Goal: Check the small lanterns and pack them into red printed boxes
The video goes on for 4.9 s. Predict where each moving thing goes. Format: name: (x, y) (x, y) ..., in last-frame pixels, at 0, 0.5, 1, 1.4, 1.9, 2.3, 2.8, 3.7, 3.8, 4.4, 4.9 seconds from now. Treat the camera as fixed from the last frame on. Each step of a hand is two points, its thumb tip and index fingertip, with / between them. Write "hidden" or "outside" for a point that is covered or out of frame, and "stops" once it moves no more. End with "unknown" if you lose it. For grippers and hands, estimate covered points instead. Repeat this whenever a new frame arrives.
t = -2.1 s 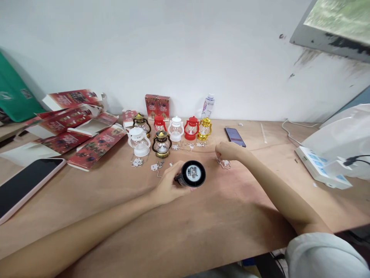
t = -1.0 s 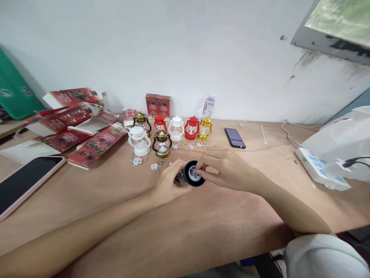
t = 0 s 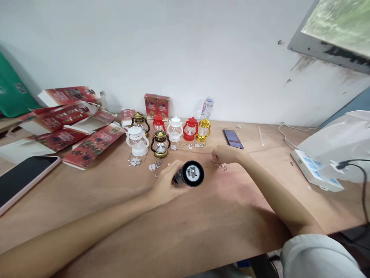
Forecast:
small black lantern: (189, 174) (189, 174) (188, 173) (190, 176) (192, 181) (191, 178) (189, 174) (185, 168) stops
silver button battery: (216, 162) (202, 154) (195, 170) (196, 173) (197, 179) hidden hidden hidden hidden hidden hidden
white battery cover: (223, 167) (223, 167) hidden hidden hidden hidden (220, 165) (200, 151) (200, 154) (191, 164) (191, 167)
left hand: (190, 184)/(189, 171) (190, 183)/(189, 170) (190, 182)/(191, 168) (189, 185)/(191, 172) (192, 188)/(193, 172) (190, 186)/(191, 171) (192, 184)/(190, 169) (190, 177)/(186, 162) (190, 177)/(187, 162) (189, 178)/(188, 164) (187, 180)/(189, 164)
right hand: (222, 164)/(218, 166) (203, 156)/(205, 156) (199, 168)/(199, 172) (202, 169)/(201, 174) (199, 178)/(195, 166) (199, 170)/(193, 161) (222, 166)/(217, 164) (207, 155)/(199, 148) (205, 158)/(198, 151) (201, 167)/(196, 174) (201, 169)/(193, 171)

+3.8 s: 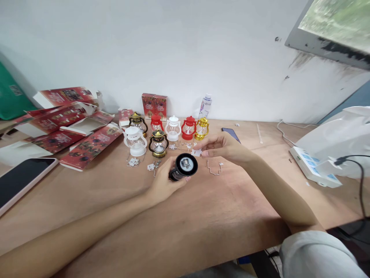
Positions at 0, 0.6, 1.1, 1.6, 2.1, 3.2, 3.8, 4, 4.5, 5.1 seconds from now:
small black lantern: (183, 168) (183, 168) (183, 169) (183, 169) (183, 170) (184, 172) (183, 174) (182, 174) (183, 175) (185, 178)
white battery cover: (198, 153) (188, 163) (188, 166) (187, 166) (187, 168) (189, 168) (186, 165) (186, 164) (187, 166) (191, 174)
left hand: (188, 176)/(185, 161) (187, 177)/(186, 163) (185, 179)/(187, 163) (186, 179)/(186, 163) (185, 179)/(187, 165) (190, 182)/(185, 170) (189, 183)/(187, 168) (188, 183)/(188, 166) (190, 185)/(187, 171) (189, 192)/(188, 170)
right hand: (202, 157)/(195, 150) (199, 166)/(194, 172) (198, 168)/(190, 170) (198, 169)/(187, 171) (195, 172)/(187, 173) (188, 175)/(185, 162) (189, 167)/(188, 168) (189, 166)/(187, 168) (191, 169)/(190, 173) (191, 182)/(188, 161)

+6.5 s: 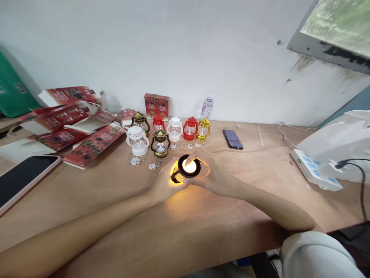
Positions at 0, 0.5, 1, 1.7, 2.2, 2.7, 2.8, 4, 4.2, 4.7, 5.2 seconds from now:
small black lantern: (186, 170) (188, 181) (186, 180) (181, 166) (182, 166) (181, 166) (181, 166) (181, 166) (181, 166) (184, 168) (187, 169)
white battery cover: (190, 166) (190, 185) (187, 175) (183, 162) (183, 162) (183, 162) (183, 163) (183, 162) (183, 162) (188, 164) (193, 166)
tiny screw: hidden hidden hidden (222, 164) (219, 164) (214, 161) (214, 161) (214, 162) (214, 162) (206, 152) (195, 163)
left hand: (189, 179)/(188, 161) (189, 184)/(189, 176) unknown
right hand: (185, 180)/(190, 168) (192, 180)/(192, 185) (192, 179)/(192, 185) (228, 168)/(227, 164) (224, 166)/(221, 163) (217, 161)/(214, 161) (218, 161)/(214, 161) (220, 162)/(216, 163) (220, 163)/(217, 163) (206, 154)/(209, 155) (198, 162)/(198, 167)

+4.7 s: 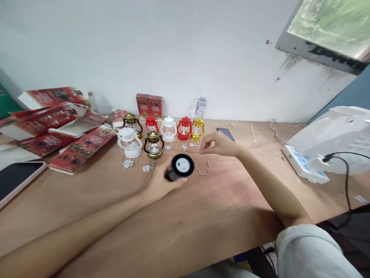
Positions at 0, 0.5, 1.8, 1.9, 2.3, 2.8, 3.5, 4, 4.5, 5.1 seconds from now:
small black lantern: (179, 168) (182, 169) (184, 176) (184, 177) (179, 160) (172, 167) (179, 174) (181, 172) stops
white battery cover: (183, 164) (188, 167) (194, 174) (194, 176) hidden hidden hidden hidden hidden hidden
tiny screw: (200, 152) (188, 163) (194, 173) (194, 175) hidden hidden hidden hidden hidden hidden
bent wire lantern handle: (202, 173) (202, 173) (202, 173) (202, 173) (202, 173) (198, 169) (197, 170) (197, 140) (200, 140) (190, 151)
left hand: (185, 178)/(182, 163) (186, 180)/(182, 165) (186, 186)/(182, 171) (184, 187)/(181, 172) (182, 172)/(170, 158) (173, 171)/(176, 161) (186, 180)/(179, 163) (185, 179)/(182, 168) (189, 185)/(185, 168) (189, 185)/(186, 169)
right hand: (201, 154)/(203, 154) (192, 162)/(191, 167) (193, 173)/(196, 167) (192, 174)/(196, 168) (202, 163)/(202, 158) (205, 175)/(204, 177) (203, 171)/(196, 171) (206, 141)/(201, 140) (203, 143)/(203, 148) (190, 145)/(195, 155)

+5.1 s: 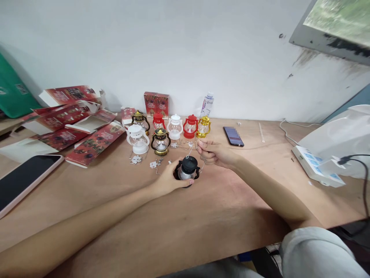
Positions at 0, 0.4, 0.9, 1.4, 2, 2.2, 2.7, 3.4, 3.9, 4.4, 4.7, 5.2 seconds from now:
bent wire lantern handle: (197, 148) (196, 148) (196, 149) (192, 150) (190, 149) (190, 150) (190, 148) (187, 148) (184, 145) (185, 144) (184, 144) (188, 147)
right hand: (196, 143)/(201, 153) (196, 143)/(200, 152) (193, 145)/(199, 157) (188, 152)/(190, 155) (186, 152)/(190, 157) (189, 149)/(192, 157) (188, 147)/(189, 153) (181, 153)/(189, 155) (180, 150)/(188, 152) (178, 146)/(186, 151) (179, 146)/(185, 149) (184, 149)/(189, 151)

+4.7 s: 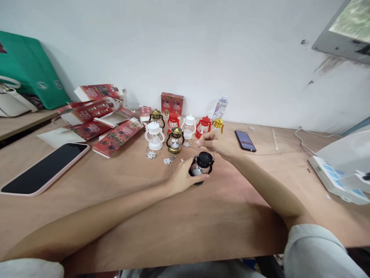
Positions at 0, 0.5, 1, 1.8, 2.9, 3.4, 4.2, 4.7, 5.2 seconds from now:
small black lantern: (201, 166) (203, 167) (203, 172) (203, 169) (203, 170) (205, 174) (219, 157) (225, 159) (225, 159)
bent wire lantern handle: (204, 142) (206, 144) (206, 144) (207, 146) (203, 174) (204, 180) (218, 160) hidden hidden
red printed cardboard box: (118, 137) (118, 137) (118, 137) (118, 137) (118, 137) (118, 137) (125, 117) (143, 102) (209, 119)
left hand: (209, 176)/(202, 164) (211, 175)/(204, 161) (201, 162)/(199, 171) (210, 178)/(205, 170) (211, 177)/(206, 166) (196, 186)/(202, 162) (135, 128)/(123, 119) (154, 136)/(127, 101) (200, 146)/(180, 111)
right hand: (195, 144)/(201, 148) (200, 147)/(204, 150) (197, 148)/(204, 152) (200, 143)/(208, 149) (206, 179)/(208, 183) (203, 191)/(217, 152) (214, 162)/(225, 143) (197, 166)/(220, 131) (196, 160)/(223, 102)

